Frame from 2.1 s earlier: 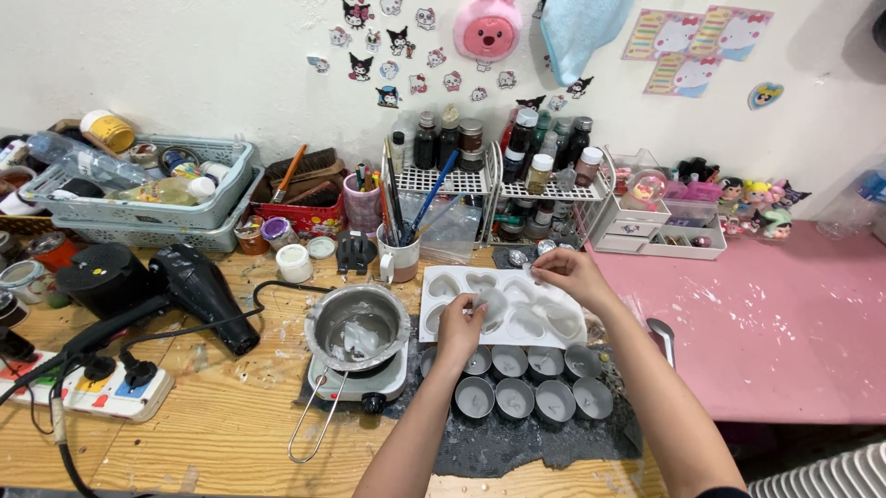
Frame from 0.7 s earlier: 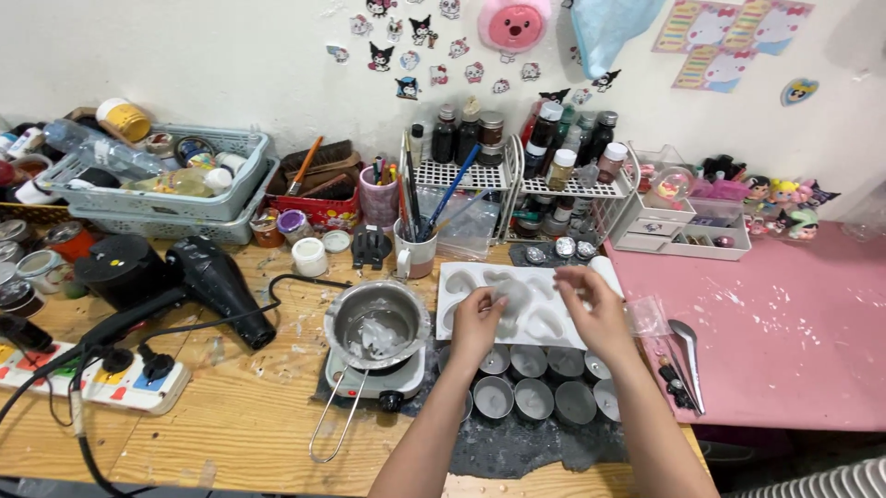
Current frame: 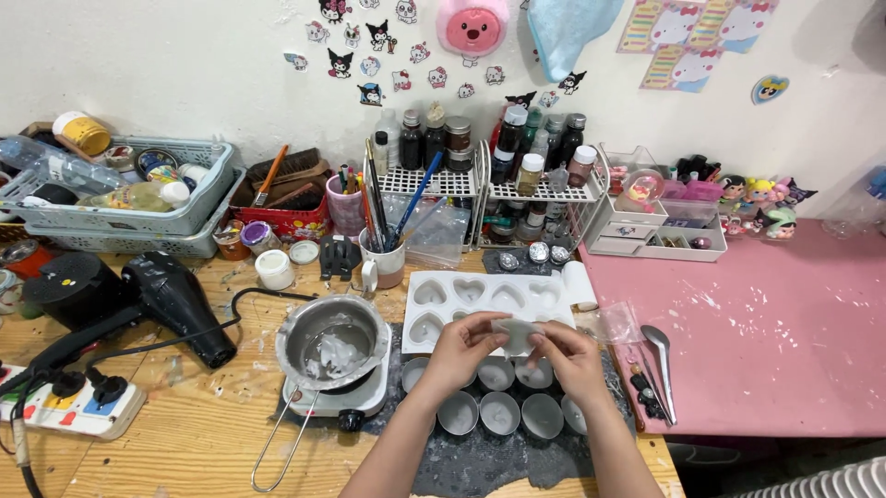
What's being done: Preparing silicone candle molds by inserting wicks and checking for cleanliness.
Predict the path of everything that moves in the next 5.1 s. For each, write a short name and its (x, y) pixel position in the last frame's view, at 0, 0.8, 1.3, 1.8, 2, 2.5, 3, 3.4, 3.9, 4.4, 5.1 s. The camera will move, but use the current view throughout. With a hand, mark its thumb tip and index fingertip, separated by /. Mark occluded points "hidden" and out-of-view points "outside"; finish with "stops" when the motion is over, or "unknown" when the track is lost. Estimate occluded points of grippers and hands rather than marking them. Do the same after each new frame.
left hand: (505, 337)/(508, 319) (503, 331)/(504, 323) (517, 348)/(501, 335) (520, 355)/(498, 344) (520, 350)/(502, 343) (517, 344)/(503, 343) (524, 346)/(510, 341) (516, 343)/(498, 344) (512, 339)/(491, 345) (508, 337)/(490, 344) (517, 343)/(508, 337)
right hand: (535, 339)/(527, 331) (525, 341)/(538, 310) (525, 341)/(520, 341) (528, 339)/(524, 349) (531, 337)/(527, 347) (538, 332)/(531, 344) (538, 333)/(532, 332) stops

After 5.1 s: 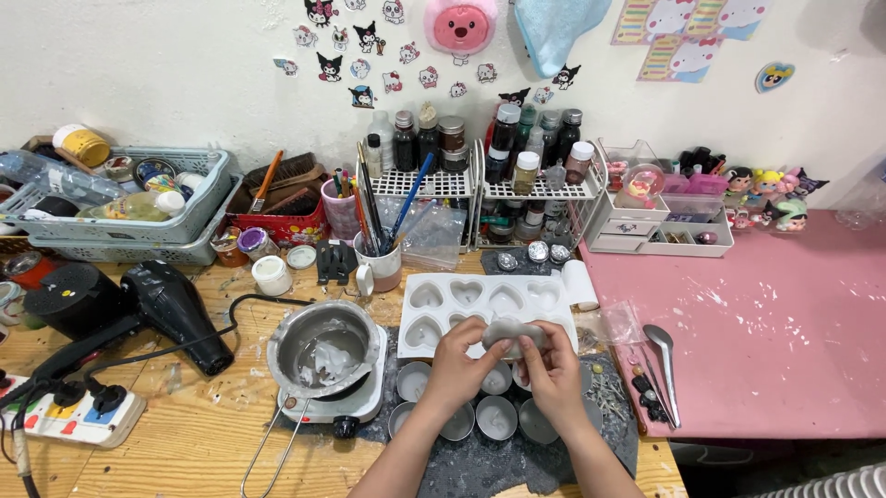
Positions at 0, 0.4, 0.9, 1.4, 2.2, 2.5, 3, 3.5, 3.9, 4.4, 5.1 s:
translucent heart-shaped wax piece: (512, 336) (515, 334) (509, 333) (507, 338) (501, 357) (499, 357) (506, 370) (504, 372) (501, 369) (504, 373) (502, 366)
left hand: (510, 347)/(501, 341) (507, 342)/(504, 342) (501, 342)/(507, 346) (510, 351)/(502, 344) (511, 354)/(501, 341) (507, 350)/(487, 343) (515, 384)/(494, 354) (504, 348)/(497, 352) (494, 338)/(486, 355) (501, 348)/(497, 349) (494, 335)/(488, 343)
right hand: (522, 344)/(525, 330) (526, 337)/(531, 319) (517, 349)/(525, 315) (509, 360)/(512, 340) (510, 362)/(510, 356) (512, 365)/(507, 366) (522, 354)/(519, 364) (517, 349)/(512, 357) stops

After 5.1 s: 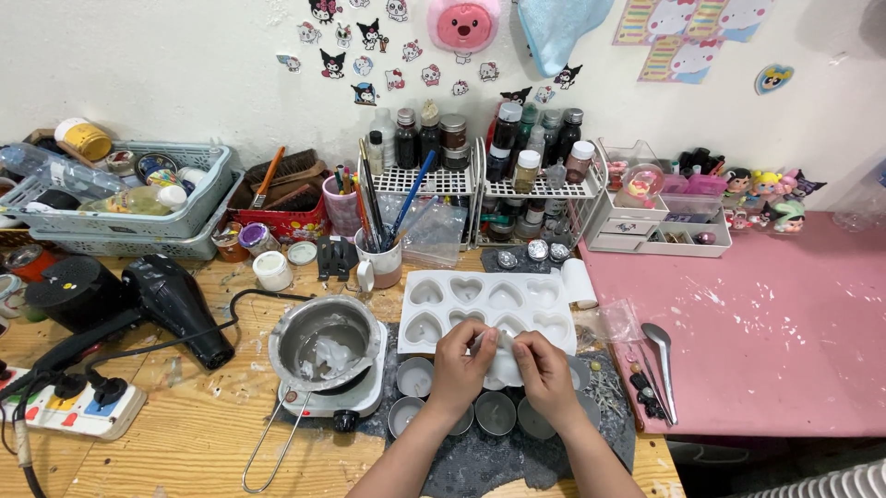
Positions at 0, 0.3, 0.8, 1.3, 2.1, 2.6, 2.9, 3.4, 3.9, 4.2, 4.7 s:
left hand: (497, 332)/(490, 340) (491, 328)/(487, 337) (502, 339)/(503, 345) (512, 360)/(509, 363) (512, 360)/(506, 359) (504, 339)/(501, 340) (500, 334)/(498, 337) (505, 347)/(507, 344) (495, 331)/(500, 332) (496, 332)/(500, 332) (498, 339)/(506, 338)
right hand: (516, 347)/(514, 352) (517, 345)/(515, 349) (529, 344)/(524, 346) (522, 352)/(518, 361) (518, 365)/(510, 368) (525, 356)/(521, 357) (529, 349)/(524, 349) (514, 362)/(514, 361) (513, 359)/(516, 360) (511, 361)/(510, 349) (521, 358)/(509, 350)

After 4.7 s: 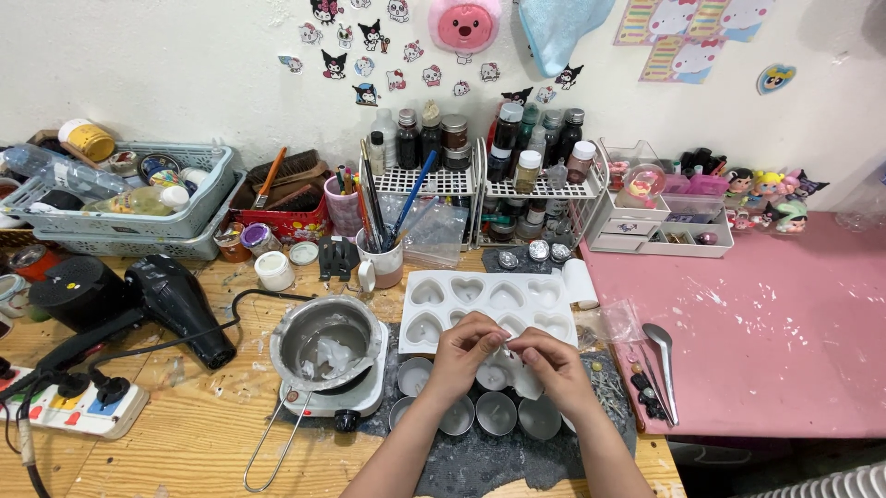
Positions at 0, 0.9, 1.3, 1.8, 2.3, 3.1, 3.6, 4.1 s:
translucent heart-shaped wax piece: (516, 369) (523, 392) (524, 392) (522, 383) (512, 344) (513, 347) (520, 327) (514, 316)
small candle wick with metal base: hidden (510, 353) (513, 353) (525, 341) (606, 348) hidden hidden hidden
left hand: (499, 337)/(506, 336) (506, 349)/(511, 345) (503, 345)/(509, 343) (498, 340)/(506, 338) (485, 320)/(493, 318) (496, 326)/(504, 322) (490, 327)/(486, 307) (494, 333)/(489, 311)
right hand: (522, 356)/(509, 348) (519, 355)/(513, 354) (517, 349)/(510, 349) (530, 333)/(527, 330) (613, 359)/(611, 352) (514, 373)/(525, 343) (515, 344)/(516, 330) (506, 328)/(519, 306)

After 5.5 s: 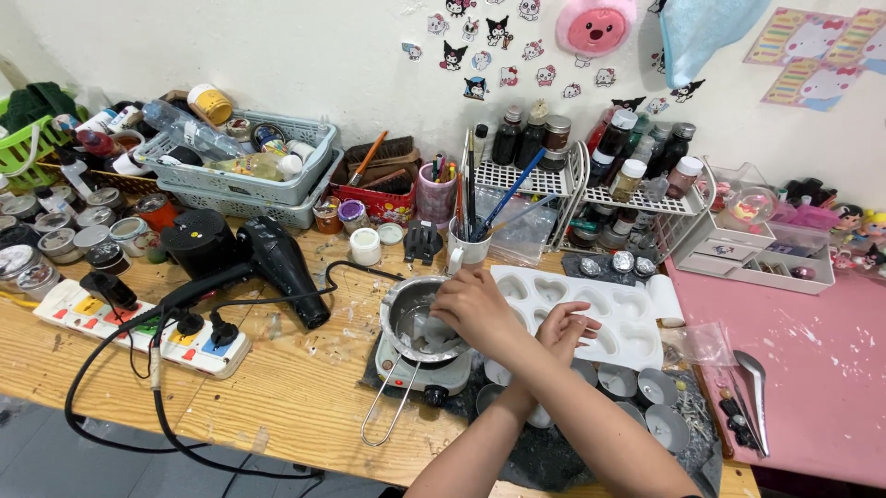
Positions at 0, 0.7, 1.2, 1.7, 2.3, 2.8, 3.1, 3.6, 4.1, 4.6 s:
left hand: (580, 317)/(587, 307) (562, 334)/(561, 319) (569, 351)/(560, 317) (590, 362)/(571, 319) (592, 362)/(573, 319) (593, 348)/(573, 297) (594, 349)/(574, 299) (595, 350)/(574, 303) (596, 347)/(572, 306) (594, 341)/(577, 306)
right hand: (435, 316)/(439, 311) (590, 266)/(590, 258) (561, 282)/(568, 281) (561, 271)/(572, 270) (568, 267)/(572, 265) (559, 280)/(558, 268) (562, 273)/(565, 265) (555, 281)/(558, 265) (565, 295)/(551, 281) (560, 278)/(555, 270)

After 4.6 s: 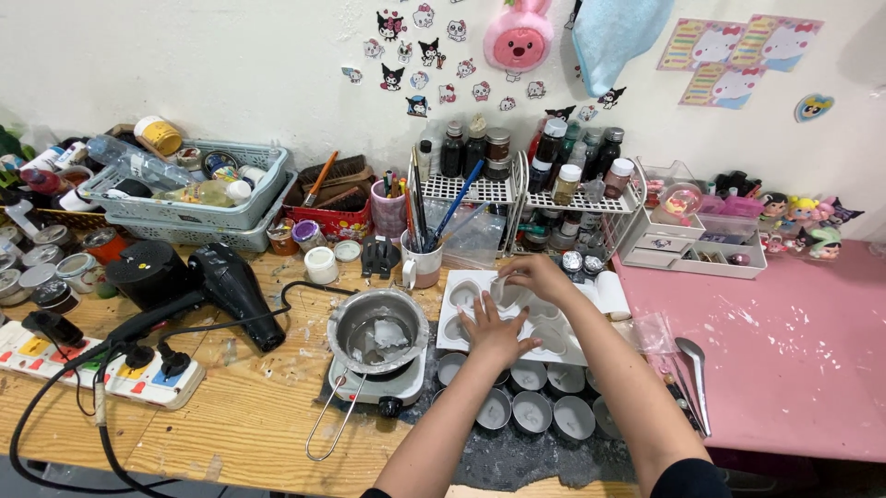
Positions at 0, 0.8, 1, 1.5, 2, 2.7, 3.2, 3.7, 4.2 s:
translucent heart-shaped wax piece: (508, 293) (547, 314) (537, 341) (538, 338) (539, 379) (547, 371) stops
left hand: (542, 343)/(527, 310) (525, 325)/(530, 328) (517, 323)/(531, 326) (535, 338)/(532, 327) (543, 364)/(536, 368) (549, 352)/(543, 354) (541, 337)/(535, 341) (545, 345)/(539, 341) (548, 353)/(541, 347)
right hand: (506, 284)/(502, 277) (561, 328)/(558, 322) (560, 351)/(553, 338) (554, 345)/(545, 348) (546, 367)/(542, 375) (558, 356)/(554, 365) (564, 346)/(556, 353) (562, 348)/(553, 350) (553, 352)/(546, 360)

